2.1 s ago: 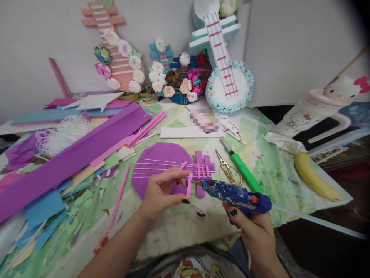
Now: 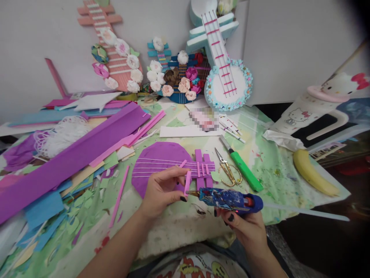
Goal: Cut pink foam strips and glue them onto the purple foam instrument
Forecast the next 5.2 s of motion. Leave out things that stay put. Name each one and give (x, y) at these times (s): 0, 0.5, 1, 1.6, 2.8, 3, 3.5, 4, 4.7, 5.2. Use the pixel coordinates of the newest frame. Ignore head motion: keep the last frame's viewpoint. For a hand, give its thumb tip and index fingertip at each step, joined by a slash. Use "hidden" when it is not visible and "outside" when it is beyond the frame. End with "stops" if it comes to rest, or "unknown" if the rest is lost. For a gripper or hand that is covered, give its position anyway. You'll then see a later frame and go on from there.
blue hot glue gun: (230, 201) (230, 202) (233, 195) (235, 196) (237, 198) (238, 195) (240, 197) (292, 178) (298, 179) (296, 179)
short pink foam strip: (187, 183) (188, 184) (191, 189) (191, 189) (192, 190) (192, 191) (192, 189) (195, 171) stops
left hand: (187, 199)/(187, 173) (189, 199)/(186, 173) (191, 205)/(192, 176) (191, 206)/(191, 177) (192, 206)/(192, 177) (191, 208)/(193, 178) (191, 203)/(192, 176) (193, 176)/(194, 167) (193, 173)/(194, 169) (194, 172)/(194, 170)
right hand: (228, 213)/(227, 202) (227, 215)/(225, 199) (229, 207)/(227, 196) (229, 209)/(227, 197) (234, 209)/(234, 199) (232, 207)/(233, 197) (237, 207)/(236, 199) (288, 187)/(282, 185) (297, 187)/(283, 187) (297, 186)/(282, 186)

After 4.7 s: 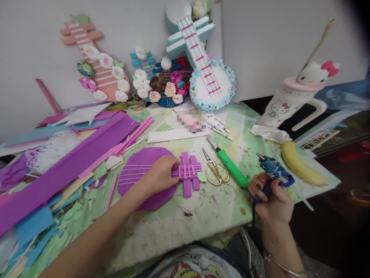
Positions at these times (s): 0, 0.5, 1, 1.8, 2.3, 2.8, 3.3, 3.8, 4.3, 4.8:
left hand: (177, 175)/(179, 171) (178, 175)/(178, 173) (181, 175)/(180, 175) (178, 177)/(182, 170) (178, 172)/(182, 170) (178, 173)/(182, 167) (174, 174)/(179, 169) (163, 177)/(172, 164) (168, 173)/(175, 164) (174, 179)/(175, 165)

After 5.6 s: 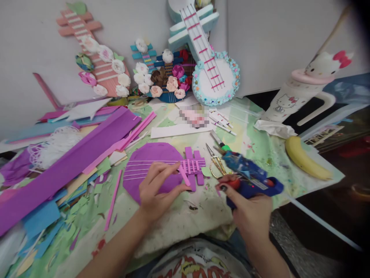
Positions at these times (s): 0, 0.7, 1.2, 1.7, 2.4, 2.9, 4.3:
blue hot glue gun: (249, 174) (212, 171) (209, 167) (208, 167) (209, 168) (208, 169) (203, 168)
short pink foam strip: (184, 176) (178, 181) (184, 183) (186, 185) (186, 187) (183, 185) (184, 189)
left hand: (189, 185)/(183, 165) (184, 190)/(173, 169) (187, 194)/(180, 169) (188, 198)/(184, 172) (185, 201)/(183, 175) (183, 194)/(185, 177) (187, 203)/(184, 176)
right hand: (221, 184)/(226, 184) (194, 183)/(197, 182) (189, 183)/(193, 177) (187, 185)/(195, 179) (189, 186)/(195, 181) (188, 186)/(194, 181) (185, 187)/(191, 178)

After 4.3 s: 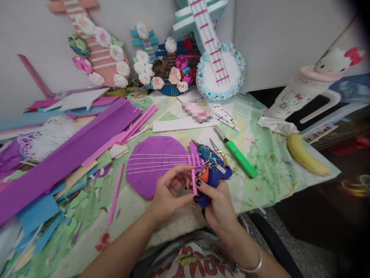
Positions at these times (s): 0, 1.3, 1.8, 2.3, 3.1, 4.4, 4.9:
blue hot glue gun: (213, 162) (221, 165) (228, 186) (227, 184) (228, 192) (224, 182) (225, 184)
short pink foam strip: (194, 182) (194, 184) (184, 175) (186, 177) (183, 174) (183, 178) (182, 177)
left hand: (197, 196)/(193, 169) (195, 197)/(194, 171) (186, 188)/(183, 162) (188, 189)/(187, 164) (186, 188)/(181, 162) (186, 196)/(183, 163) (185, 195)/(183, 164)
right hand: (196, 180)/(200, 172) (209, 175)/(207, 173) (218, 197)/(217, 191) (216, 195)/(216, 188) (218, 203)/(217, 197) (218, 192)/(218, 187) (218, 195)/(219, 190)

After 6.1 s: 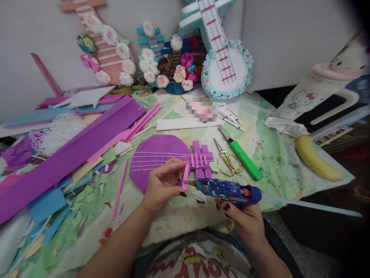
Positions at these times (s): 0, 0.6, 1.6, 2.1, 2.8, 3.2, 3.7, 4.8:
blue hot glue gun: (228, 191) (231, 194) (287, 171) (287, 171) (287, 171) (286, 172) stops
short pink foam strip: (186, 177) (184, 176) (186, 160) (186, 160) (188, 161) stops
left hand: (190, 195)/(186, 165) (190, 193)/(185, 164) (186, 166)/(187, 155) (186, 164)/(187, 159) (188, 164)/(185, 165) (192, 164)/(189, 163) (189, 161)/(191, 157) (190, 163)/(190, 156)
right hand: (223, 203)/(224, 195) (226, 205)/(226, 197) (280, 178)/(278, 180) (281, 178)/(278, 180) (280, 178)/(278, 182) (279, 178)/(277, 182) stops

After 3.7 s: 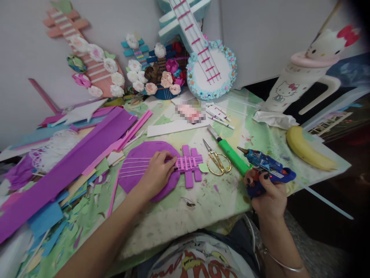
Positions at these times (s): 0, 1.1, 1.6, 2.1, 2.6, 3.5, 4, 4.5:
left hand: (176, 164)/(179, 160) (177, 167)/(179, 159) (175, 165)/(178, 158) (177, 170)/(178, 158) (174, 170)/(178, 157) (176, 170)/(179, 167) stops

